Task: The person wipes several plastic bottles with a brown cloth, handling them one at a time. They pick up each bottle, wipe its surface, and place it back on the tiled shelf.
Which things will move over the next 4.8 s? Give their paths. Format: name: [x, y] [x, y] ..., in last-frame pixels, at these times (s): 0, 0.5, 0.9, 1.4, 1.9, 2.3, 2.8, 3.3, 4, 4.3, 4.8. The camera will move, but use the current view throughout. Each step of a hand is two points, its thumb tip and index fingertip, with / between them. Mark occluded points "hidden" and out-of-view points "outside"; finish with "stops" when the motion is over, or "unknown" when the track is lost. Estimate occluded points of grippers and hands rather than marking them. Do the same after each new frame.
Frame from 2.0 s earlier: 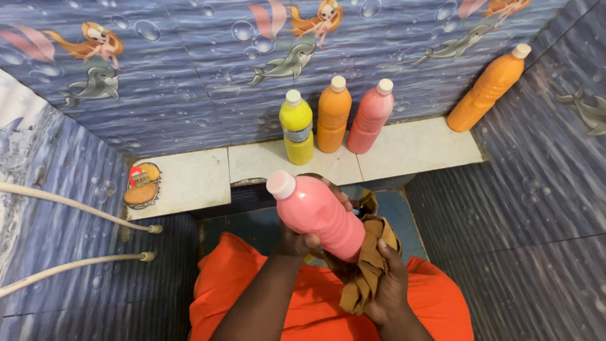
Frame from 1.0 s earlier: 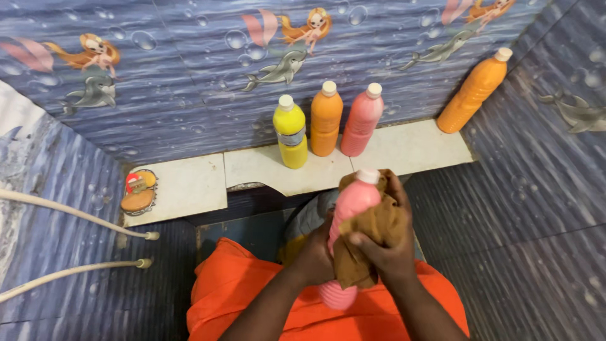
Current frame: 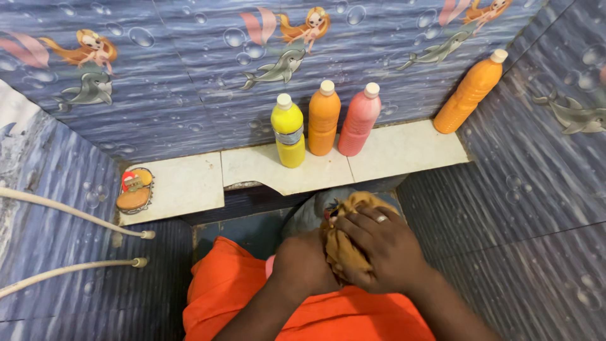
pink plastic bottle: [303, 260] [331, 246] [338, 233] [326, 237] [340, 246] [339, 232] [337, 235] [311, 217] [309, 215] [328, 239] [325, 232]
brown cloth: [350, 239] [383, 229] [438, 224] [378, 218] [385, 213] [442, 209] [371, 238] [395, 257] [374, 283] [367, 198] [349, 278]
left hand: [343, 271]/[334, 247] [323, 256]/[329, 225] [331, 249]/[318, 218] [321, 249]/[325, 216] [342, 273]/[333, 229] [341, 261]/[328, 218] [321, 238]/[344, 217] [299, 206]/[317, 199] [283, 198]/[316, 194] [309, 203]/[336, 202] [303, 207]/[335, 210]
right hand: [343, 262]/[339, 216] [392, 214]/[371, 211] [451, 248]/[438, 204] [381, 205]/[387, 194] [384, 206]/[397, 186] [475, 208]/[454, 188] [362, 243]/[374, 217] [388, 268]/[403, 232] [366, 286]/[380, 246] [362, 220]/[379, 188] [332, 283]/[334, 253]

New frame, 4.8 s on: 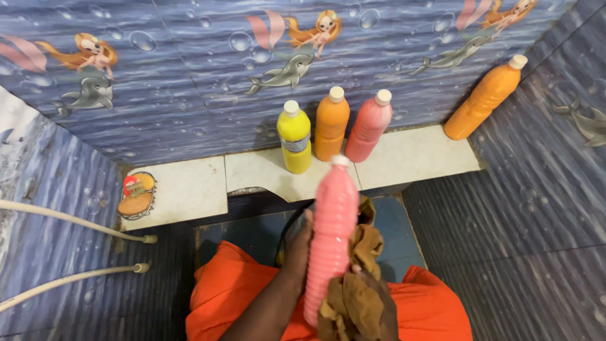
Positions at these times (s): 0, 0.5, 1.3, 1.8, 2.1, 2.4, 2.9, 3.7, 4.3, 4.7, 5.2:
pink plastic bottle: [331, 242] [337, 246] [299, 231] [329, 266] [340, 241] [383, 244] [439, 223] [511, 111] [509, 120] [504, 126] [503, 124]
brown cloth: [355, 289] [361, 254] [390, 269] [351, 220] [357, 202] [360, 198] [366, 233] [406, 213] [399, 220] [399, 222] [387, 210]
left hand: [309, 215]/[342, 218] [341, 242]/[338, 224] [304, 249]/[304, 191] [328, 256]/[337, 216] [357, 252]/[338, 205] [375, 255]/[365, 215] [346, 210]/[369, 216] [388, 181]/[402, 196] [379, 189]/[397, 204] [378, 191]/[393, 202] [368, 192]/[381, 199]
right hand: [338, 294]/[341, 262] [365, 267]/[366, 235] [409, 263]/[396, 244] [362, 250]/[366, 216] [333, 292]/[361, 240] [351, 280]/[380, 238] [398, 246]/[435, 218] [462, 137]/[512, 127] [471, 140]/[505, 143] [469, 148]/[500, 154] [398, 214]/[411, 196]

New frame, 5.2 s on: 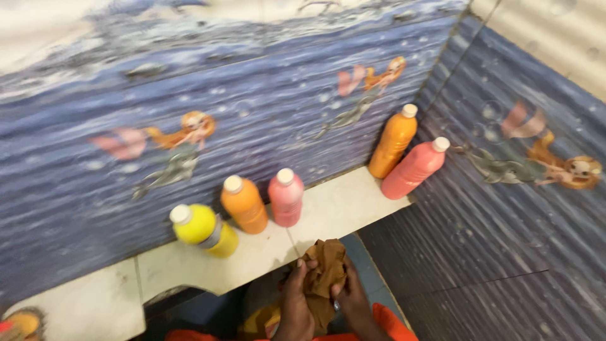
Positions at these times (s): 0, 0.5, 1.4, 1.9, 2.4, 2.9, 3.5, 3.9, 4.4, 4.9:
brown cloth: [324, 275] [319, 292] [323, 279] outside [240, 302] outside outside [281, 276] outside [258, 281]
yellow bottle with label: [206, 230] [206, 230] [232, 309] [231, 332] outside outside [257, 326] outside [241, 335] outside
left hand: [299, 262]/[316, 263] [240, 259]/[206, 248] [224, 282]/[232, 263] [198, 305]/[252, 294] [246, 309]/[265, 286] [206, 314]/[254, 296] [261, 318]/[262, 290] outside/[284, 312] [231, 321]/[257, 296] [264, 339]/[277, 308]
right hand: [334, 278]/[345, 252] [342, 292]/[323, 278] [331, 300]/[331, 251] outside [255, 325]/[248, 289] outside outside/[291, 332] [287, 281]/[291, 247] outside [266, 288]/[271, 245]

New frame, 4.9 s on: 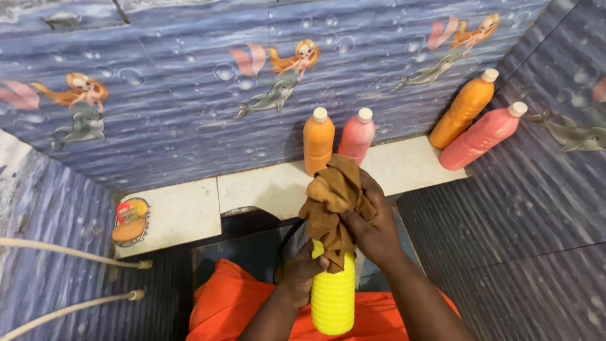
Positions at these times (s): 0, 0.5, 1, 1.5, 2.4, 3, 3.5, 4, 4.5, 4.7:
brown cloth: [333, 204] [332, 287] [331, 202] [359, 273] [358, 268] [343, 274] [331, 261] [333, 260] [340, 246] [350, 232]
yellow bottle with label: [334, 265] [320, 221] [330, 261] [300, 226] [321, 262] [313, 272] [301, 265] [291, 259] [296, 260] [311, 253]
left hand: [329, 255]/[339, 237] [308, 227]/[326, 208] [311, 239]/[334, 230] [292, 249]/[315, 214] [332, 281]/[330, 241] [326, 295]/[330, 249] [338, 280]/[333, 244] [317, 265]/[319, 232] [328, 264]/[316, 233] [325, 263]/[315, 230]
right hand: [339, 210]/[348, 176] [341, 299]/[341, 274] [338, 211]/[344, 175] [369, 268]/[356, 251] [365, 301]/[372, 247] [352, 280]/[356, 255] [347, 277]/[340, 247] [350, 273]/[343, 240] [354, 240]/[355, 216] [368, 233]/[366, 218]

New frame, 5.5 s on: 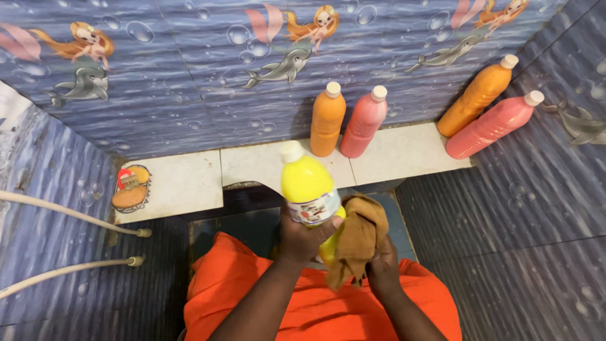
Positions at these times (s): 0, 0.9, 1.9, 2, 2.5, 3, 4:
brown cloth: [358, 237] [381, 189] [328, 182] [324, 187] [323, 211] [347, 226] [356, 217]
yellow bottle with label: [312, 201] [328, 234] [355, 228] [358, 231] [426, 184] [456, 126] [452, 112]
left hand: [337, 222]/[322, 195] [343, 256]/[337, 212] [333, 191]/[327, 177] [331, 191]/[323, 178] [309, 191]/[310, 187] [336, 204]/[338, 201] [345, 196]/[347, 193]
right hand: [375, 243]/[364, 230] [388, 217]/[399, 187] [338, 248]/[343, 221] [341, 250]/[345, 221] [402, 198]/[417, 181] [431, 137]/[465, 123] [423, 136]/[449, 131]

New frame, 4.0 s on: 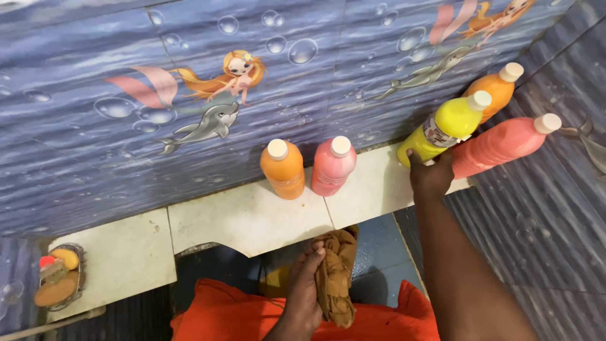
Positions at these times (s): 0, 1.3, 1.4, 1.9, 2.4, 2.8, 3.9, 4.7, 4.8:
brown cloth: [336, 277] [318, 286] [321, 291] [332, 298] [456, 232] [386, 252] [369, 256] [308, 309] [310, 333]
orange plastic bottle: [283, 170] [283, 170] [283, 170] [283, 170] [283, 170] [283, 170] [268, 229] [295, 291] [279, 273]
left hand: [321, 250]/[324, 244] [299, 259]/[309, 247] [298, 264]/[309, 250] [307, 287]/[314, 252] [289, 267]/[280, 238] [286, 199]/[245, 170] [283, 239]/[274, 217] [272, 274]/[306, 258] [255, 265]/[284, 246]
right hand: [410, 153]/[440, 145] [440, 190]/[419, 183] [437, 234]/[387, 212] [332, 303]/[331, 254] [495, 248]/[457, 211] [417, 252]/[387, 217] [395, 260]/[376, 230] [307, 322]/[312, 278] outside/[316, 308]

